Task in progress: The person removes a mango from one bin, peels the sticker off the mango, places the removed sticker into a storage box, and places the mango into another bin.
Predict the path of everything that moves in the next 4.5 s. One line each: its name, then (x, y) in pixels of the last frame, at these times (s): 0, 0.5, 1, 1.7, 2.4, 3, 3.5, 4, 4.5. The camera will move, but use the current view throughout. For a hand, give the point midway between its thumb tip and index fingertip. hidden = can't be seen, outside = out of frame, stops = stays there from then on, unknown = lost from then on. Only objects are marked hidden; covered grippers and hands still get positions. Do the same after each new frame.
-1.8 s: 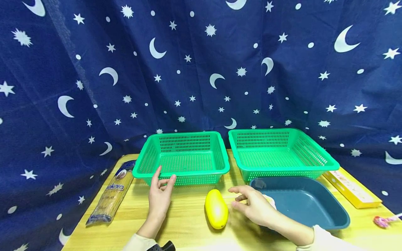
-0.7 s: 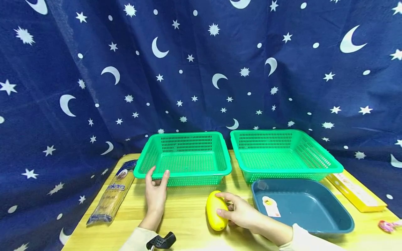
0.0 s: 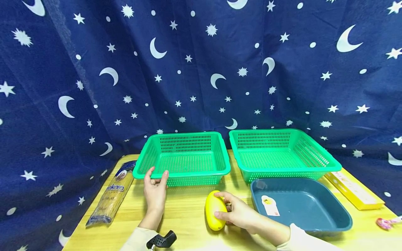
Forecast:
yellow mango: (215, 211) (215, 211) (215, 211) (215, 210) (216, 207) (215, 202) (216, 195) (217, 189) (217, 175)
right hand: (218, 208) (218, 209) (217, 209) (216, 209) (217, 207) (218, 200) (219, 193) (220, 187) (220, 172)

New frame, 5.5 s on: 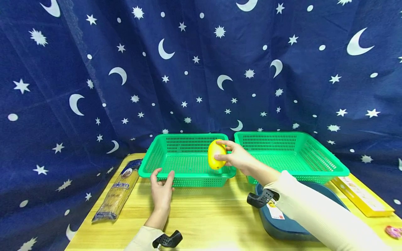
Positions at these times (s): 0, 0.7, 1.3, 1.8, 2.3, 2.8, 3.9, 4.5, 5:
yellow mango: (217, 154) (209, 141) (205, 140) (204, 143) (203, 145) (204, 150) (205, 155) (200, 157) (195, 153)
right hand: (219, 149) (211, 137) (207, 136) (206, 139) (206, 142) (206, 146) (206, 152) stops

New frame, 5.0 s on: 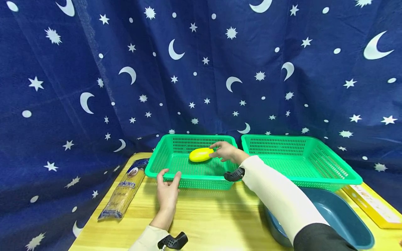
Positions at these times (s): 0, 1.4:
right hand: (214, 153) (272, 173)

